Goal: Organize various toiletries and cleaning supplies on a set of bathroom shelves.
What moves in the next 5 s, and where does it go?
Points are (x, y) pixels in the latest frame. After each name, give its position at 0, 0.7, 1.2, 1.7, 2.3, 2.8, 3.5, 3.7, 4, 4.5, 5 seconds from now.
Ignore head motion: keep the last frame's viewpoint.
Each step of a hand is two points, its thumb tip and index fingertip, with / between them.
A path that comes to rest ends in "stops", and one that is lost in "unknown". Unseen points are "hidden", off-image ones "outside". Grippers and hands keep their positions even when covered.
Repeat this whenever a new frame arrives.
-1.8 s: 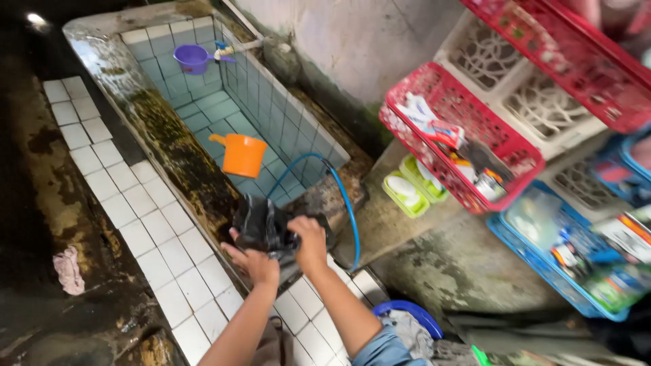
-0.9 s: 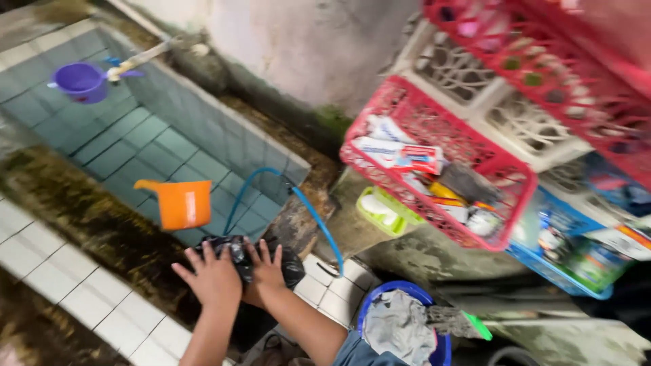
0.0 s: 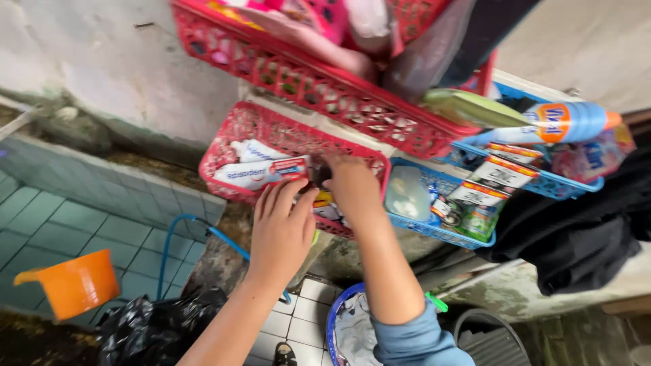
blue Vixal cleaner bottle: (544, 123) (544, 123) (556, 128) (568, 67) (579, 69) (564, 74) (564, 58) stops
black knit cloth: (514, 105) (514, 105) (514, 105) (540, 82) (586, 43) (554, 81) outside (642, 81) outside outside outside
scrub brush: (321, 171) (356, 194) stops
left hand: (310, 212)/(312, 190) (431, 201)/(445, 184) (553, 143)/(560, 128) (539, 79)/(542, 71) (575, 6)/outside (577, 49)/(560, 35) outside (650, 81)/(644, 77) (570, 156)/(594, 133) (619, 130)/outside outside
right hand: (327, 184)/(327, 156) (396, 204)/(394, 185) (566, 134)/(642, 122) (559, 82)/outside (563, 83)/(647, 41) (542, 98)/(586, 67) (523, 107)/(528, 108) outside outside outside outside

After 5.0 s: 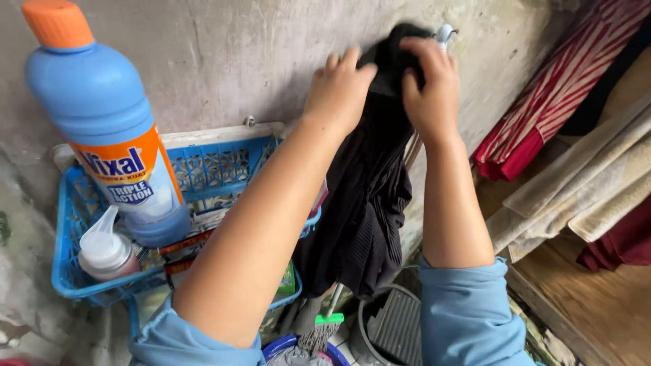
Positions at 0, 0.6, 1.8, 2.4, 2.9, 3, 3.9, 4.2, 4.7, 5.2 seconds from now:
black knit cloth: (395, 59) (408, 74) (408, 74) hidden hidden hidden hidden hidden hidden hidden
pink Klin detergent sachet: hidden (312, 177) (232, 346) (195, 333) (192, 350) (192, 350) (194, 340) (174, 360) (184, 350) hidden
green Klin detergent sachet: (287, 280) (287, 280) (287, 254) (227, 355) outside outside outside outside outside outside
blue sachet: (228, 313) (228, 313) (228, 313) (228, 313) (225, 325) (224, 327) (218, 350) outside outside (245, 359)
Zinc shampoo sachet: hidden hidden hidden hidden hidden hidden (236, 353) outside (223, 365) (232, 354)
left hand: (358, 86)/(367, 77) (304, 162)/(318, 143) (219, 363)/(211, 356) (219, 358)/(213, 344) outside/(212, 359) outside/(213, 356) (216, 359)/(227, 344) outside/(206, 360) outside/(216, 357) (219, 354)/(229, 341)
right hand: (413, 76)/(404, 52) (352, 92)/(350, 78) (294, 261)/(305, 252) (243, 329)/(244, 327) (262, 259)/(260, 248) (254, 265)/(255, 250) (221, 346)/(226, 337) (241, 277)/(240, 267) (235, 275)/(232, 254) (259, 317)/(261, 310)

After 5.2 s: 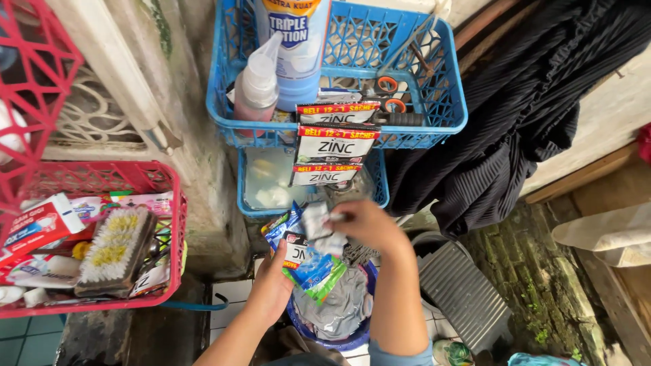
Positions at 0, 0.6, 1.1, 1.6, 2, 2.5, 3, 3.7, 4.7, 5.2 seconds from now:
green Klin detergent sachet: (328, 284) (323, 288) (323, 282) (260, 326) outside outside outside outside outside outside
blue sachet: (305, 259) (305, 265) (303, 261) hidden hidden hidden (19, 349) outside outside outside
clear plastic container: (351, 187) (349, 193) (347, 198) (231, 294) (151, 358) outside outside outside outside outside
torn silver sachet: (323, 228) (292, 250) (291, 247) hidden hidden hidden hidden hidden hidden hidden
Zinc shampoo sachet: (151, 278) (151, 278) (151, 278) (116, 316) (85, 350) outside (117, 363) outside outside outside
Zinc shampoo sachet: hidden hidden hidden hidden hidden hidden hidden (74, 258) outside outside
left hand: (286, 246)/(294, 238) (297, 256)/(298, 246) (287, 254)/(291, 242) (226, 292)/(227, 273) (149, 359)/(149, 337) outside outside/(77, 359) outside outside outside
right hand: (330, 229)/(331, 223) (357, 167)/(359, 167) (376, 178)/(378, 171) (247, 243)/(245, 225) (76, 329)/(49, 301) outside (121, 311)/(66, 286) (81, 266)/(76, 233) outside (79, 320)/(71, 285)

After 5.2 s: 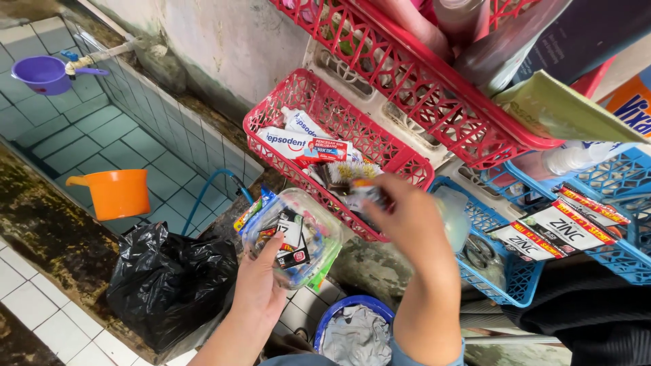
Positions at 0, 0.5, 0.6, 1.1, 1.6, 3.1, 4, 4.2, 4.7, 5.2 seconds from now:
green Klin detergent sachet: (323, 270) (319, 278) (319, 279) (319, 280) (325, 292) (328, 292) (319, 275) (310, 277) (314, 276) (323, 285)
blue sachet: (262, 201) (264, 204) (265, 203) (267, 206) (279, 220) hidden hidden hidden hidden hidden
clear plastic container: (293, 238) (293, 241) (294, 241) (295, 245) (305, 256) (308, 257) (294, 235) (267, 243) (289, 245) (298, 254)
scrub brush: (351, 175) (348, 175) (345, 173) (349, 138) (397, 145) hidden hidden (378, 173) stops
flattened Pepsodent toothpaste tube: (303, 124) (303, 124) (303, 124) (303, 124) (303, 124) (303, 124) (298, 145) (275, 210) (275, 226) (291, 234)
Zinc shampoo sachet: (293, 257) (293, 260) (292, 259) (295, 261) (303, 271) (305, 273) hidden hidden hidden hidden
Zinc shampoo sachet: (286, 230) (288, 234) (288, 234) (290, 235) (301, 246) (304, 248) (285, 234) hidden hidden hidden
left hand: (278, 236)/(276, 224) (279, 238)/(277, 227) (281, 239)/(277, 228) (282, 242)/(276, 228) (295, 250)/(290, 237) (295, 250)/(291, 240) (270, 239)/(268, 225) (241, 234)/(262, 227) (274, 242)/(263, 227) (287, 246)/(277, 233)
right hand: (364, 207)/(371, 186) (355, 190)/(346, 157) (359, 197)/(343, 160) (349, 162)/(362, 132) (385, 161)/(416, 129) (354, 162)/(360, 158) (306, 153)/(307, 135) (301, 244)/(290, 236) (321, 155)/(312, 148) (307, 166)/(303, 161)

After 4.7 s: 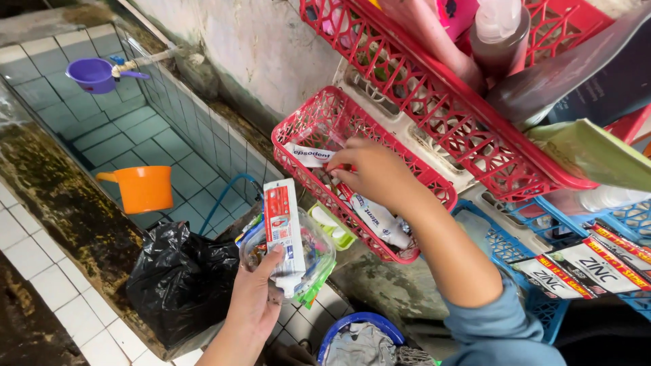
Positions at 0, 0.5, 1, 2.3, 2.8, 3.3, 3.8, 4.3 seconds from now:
green Klin detergent sachet: (315, 288) (323, 298) (328, 297) (325, 285) (338, 314) (342, 311) (338, 305) (340, 297)
clear plastic container: (295, 254) (303, 264) (308, 264) (305, 249) (322, 279) (326, 277) (320, 275) (321, 270)
flattened Pepsodent toothpaste tube: (284, 234) (298, 244) (290, 231) (282, 229) (305, 253) (306, 251) (298, 249) (300, 243)
small white tube cap: hidden hidden hidden hidden hidden (366, 223) (341, 274) (343, 272)
left hand: (281, 249)/(273, 234) (293, 255)/(285, 241) (293, 257)/(286, 240) (281, 248)/(273, 224) (302, 273)/(294, 248) (303, 270)/(297, 245) (295, 267)/(288, 241) (297, 263)/(292, 239)
right hand: (335, 171)/(328, 163) (322, 180)/(319, 174) (312, 249)/(310, 237) (335, 225)/(319, 199) (373, 238)/(352, 223) (373, 239)/(361, 221) (356, 216)/(351, 205) (352, 149)/(344, 141)

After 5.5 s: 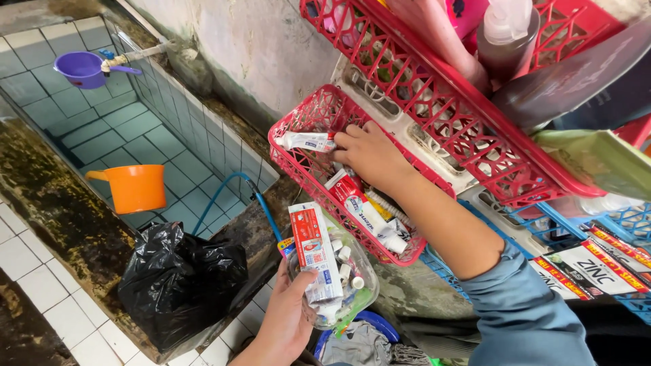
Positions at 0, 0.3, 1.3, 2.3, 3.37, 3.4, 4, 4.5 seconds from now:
Pepsodent toothpaste tube: (309, 142) (311, 145) (331, 160) stops
flattened Pepsodent toothpaste tube: (314, 253) (313, 254) (306, 237) (309, 237) stops
red and white toothpaste tube with cap: (364, 209) (364, 209) (364, 209) (364, 209) (357, 205) (357, 205) (374, 170) (363, 181)
right hand: (349, 159)/(336, 159) (352, 158)/(343, 155) (405, 178)/(409, 176) (400, 232)/(391, 211) (378, 241)/(385, 212) (378, 241)/(386, 211) (398, 179)/(407, 167) (381, 245)/(376, 230)

